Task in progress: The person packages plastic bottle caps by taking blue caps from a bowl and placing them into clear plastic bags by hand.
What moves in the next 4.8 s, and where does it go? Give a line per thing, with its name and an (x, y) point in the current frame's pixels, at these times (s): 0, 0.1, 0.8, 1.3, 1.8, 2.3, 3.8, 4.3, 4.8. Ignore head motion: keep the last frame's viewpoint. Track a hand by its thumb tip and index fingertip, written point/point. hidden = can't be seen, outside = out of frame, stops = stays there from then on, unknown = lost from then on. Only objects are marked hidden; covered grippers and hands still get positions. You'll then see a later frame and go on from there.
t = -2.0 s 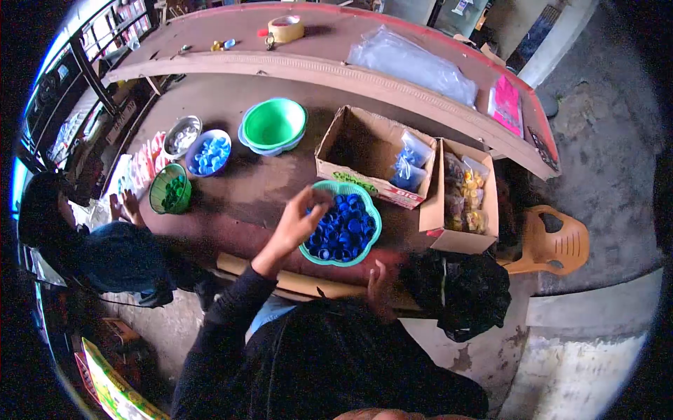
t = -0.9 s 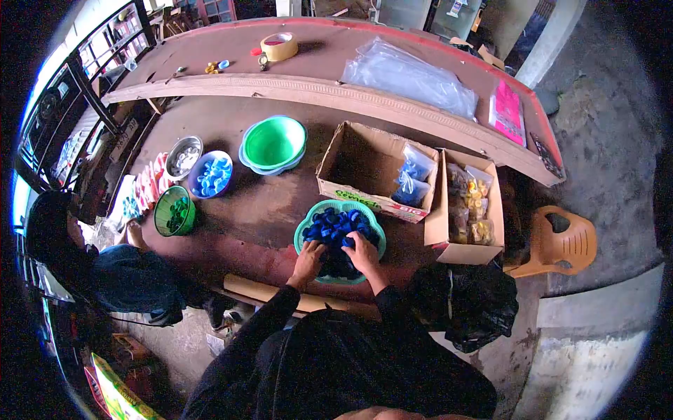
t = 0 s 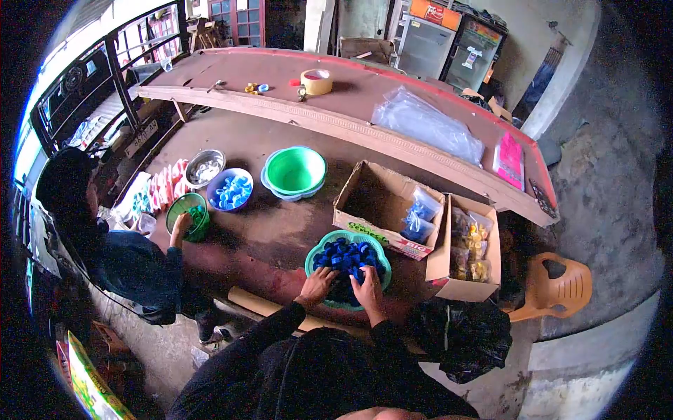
left hand: (330, 283)/(336, 270) (330, 283)/(335, 271) (330, 283)/(335, 273) (329, 284)/(334, 272) (331, 282)/(334, 272) (334, 283)/(335, 263) (259, 227)/(259, 218) (251, 232)/(255, 222) (237, 230)/(246, 222)
right hand: (352, 276)/(363, 268) (352, 275)/(363, 268) (352, 275)/(363, 269) (355, 274)/(365, 267) (355, 273)/(365, 266) (358, 274)/(366, 263) (344, 269)/(346, 258) stops

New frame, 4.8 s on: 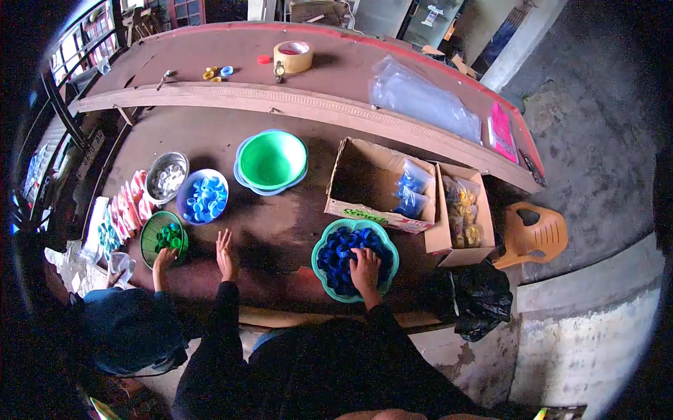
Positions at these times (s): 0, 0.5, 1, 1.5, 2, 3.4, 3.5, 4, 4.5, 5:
clear plastic bag: hidden hidden hidden hidden hidden (395, 115) (372, 169) (382, 217) (348, 243) (309, 243)
left hand: (226, 246)/(231, 231) (250, 242)/(252, 232) (258, 242)/(260, 226) (327, 258)/(331, 241) (343, 267)/(348, 257) (327, 258)/(327, 244) (295, 251)/(290, 238) (233, 210)/(233, 209) (287, 264)/(286, 266) (287, 251)/(286, 247)
right hand: (352, 260)/(355, 249) (350, 260)/(354, 250) (351, 261)/(355, 250) (354, 258)/(359, 248) (370, 272)/(371, 262) (440, 148)/(445, 145) (422, 185)/(426, 184) (409, 242)/(410, 243) (380, 258)/(383, 258) (342, 242)/(345, 232)

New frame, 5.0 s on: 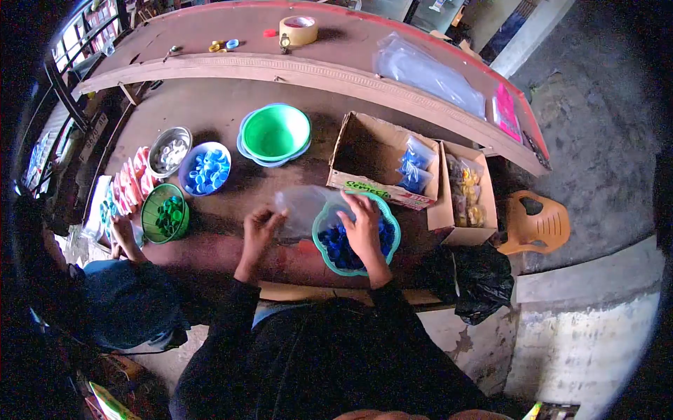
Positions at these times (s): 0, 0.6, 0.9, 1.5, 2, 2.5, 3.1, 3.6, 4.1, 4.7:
clear plastic bag: (309, 209) (317, 217) (323, 213) (319, 213) (312, 217) (294, 206) (320, 225) (314, 215) (304, 206) (302, 211)
left hand: (287, 216)/(287, 213) (319, 233)/(318, 232) (332, 246)/(331, 241) (312, 234)/(319, 231) (297, 232)/(305, 213) (278, 219)/(289, 199) (324, 252)/(328, 246) (319, 246)/(320, 234) (307, 237)/(317, 226) (306, 237)/(313, 222)
right hand: (343, 209)/(346, 199) (324, 246)/(324, 238) (335, 244)/(333, 241) (343, 241)/(343, 235) (349, 236)/(350, 226) (367, 242)/(369, 234) (346, 249)/(351, 232) (332, 247)/(338, 230) (343, 228)/(353, 211) (358, 235)/(356, 226)

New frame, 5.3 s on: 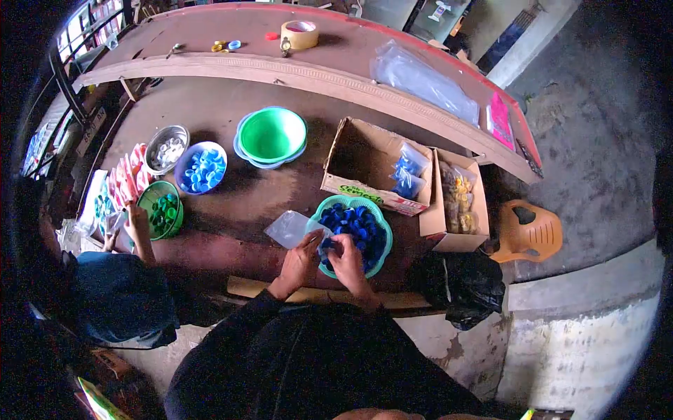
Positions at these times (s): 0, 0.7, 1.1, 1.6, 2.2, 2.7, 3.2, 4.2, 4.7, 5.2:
clear plastic bag: (296, 231) (292, 217) (294, 226) (299, 210) (274, 219) (247, 215) (272, 230) (275, 223) (285, 232) (298, 232)
dark blue bottle cap: hidden hidden hidden hidden hidden hidden hidden (349, 229) (354, 233) (328, 231)
left hand: (314, 252)/(322, 236) (299, 244)/(304, 225) (313, 256)/(319, 238) (302, 235)/(307, 212) (241, 228)/(247, 196) (224, 233)/(221, 200) (290, 249)/(290, 228) (298, 249)/(300, 225) (310, 256)/(311, 233) (291, 245)/(294, 218)
right hand: (328, 251)/(333, 237) (343, 236)/(344, 225) (342, 240)/(347, 231) (342, 233)/(345, 228) (321, 221)/(318, 218) (343, 228)/(341, 227) (349, 230)/(349, 225) (345, 232)/(347, 224) (352, 235)/(352, 227) (326, 234)/(329, 222)

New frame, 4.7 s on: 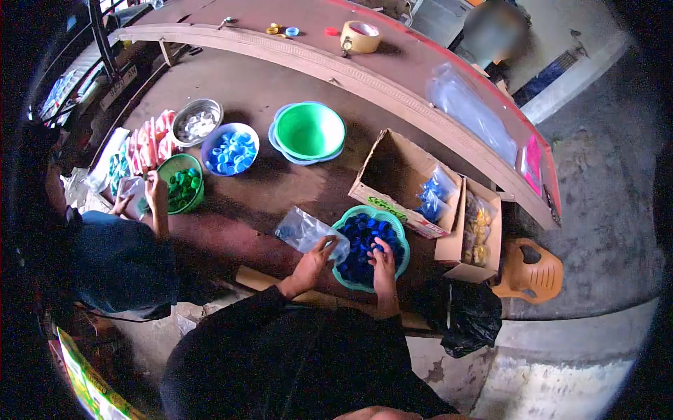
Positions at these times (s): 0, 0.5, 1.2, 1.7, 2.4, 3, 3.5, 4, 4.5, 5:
clear plastic bag: (310, 234) (328, 240) (284, 224) (294, 219) (303, 234) (306, 241) (301, 223) (270, 205) (288, 204) (302, 220)
dark blue bottle cap: (376, 248) (359, 245) hidden hidden hidden hidden hidden hidden hidden hidden
dark blue bottle cap: hidden hidden hidden hidden hidden hidden hidden hidden (365, 260) (330, 257)
left hand: (330, 263)/(337, 241) (318, 251)/(327, 225) (252, 217)/(257, 198) (264, 213)/(272, 191) (320, 260)/(331, 240) (329, 270)/(339, 249) (291, 234)/(300, 209) (246, 203)/(255, 181) (274, 207)/(288, 181) (266, 222)/(280, 188)
right hand: (375, 250)/(376, 241) (357, 248)/(363, 237) (346, 261)/(351, 255) (344, 250)/(347, 240) (368, 260)/(362, 253) (349, 268)/(353, 259) (361, 256)/(364, 250) (349, 254)/(351, 247) (357, 259)/(365, 253) (335, 252)/(328, 248)

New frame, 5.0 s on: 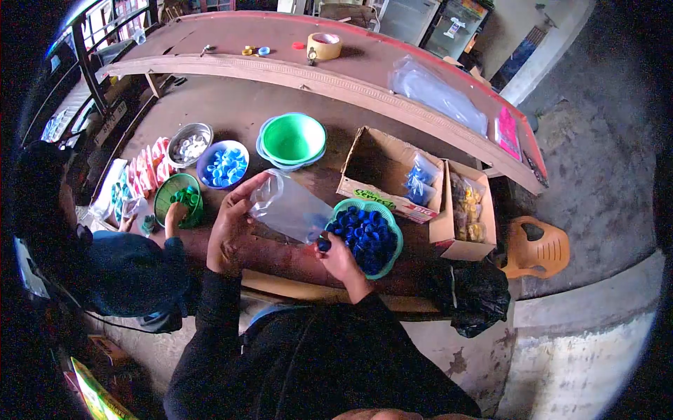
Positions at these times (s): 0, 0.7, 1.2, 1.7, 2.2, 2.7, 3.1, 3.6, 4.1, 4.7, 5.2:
clear plastic bag: (289, 207) (308, 227) (346, 234) (367, 248) (297, 235) (287, 233) (289, 225) (299, 212) (299, 209) (305, 204) (304, 223)
dark blue bottle cap: hidden hidden hidden hidden hidden (349, 248) (364, 236) (330, 201) (301, 199) hidden hidden
left hand: (254, 201)/(265, 175) (265, 212)/(276, 192) (299, 222)/(304, 203) (331, 243)/(334, 220) (274, 233)/(278, 207) (306, 254)/(313, 235) (309, 243)/(317, 224) (285, 218)/(297, 198) (286, 211)/(298, 193) (289, 215)/(299, 195) (315, 259)/(326, 246)
right hand: (327, 239)/(320, 237) (348, 246)/(348, 240) (387, 243)/(380, 238) (393, 260)/(390, 249) (355, 241)/(346, 238) (348, 251)/(351, 243) (359, 242)/(367, 231) (329, 209)/(336, 191) (316, 202)/(315, 183) (355, 238)/(358, 228) (342, 224)/(346, 219)

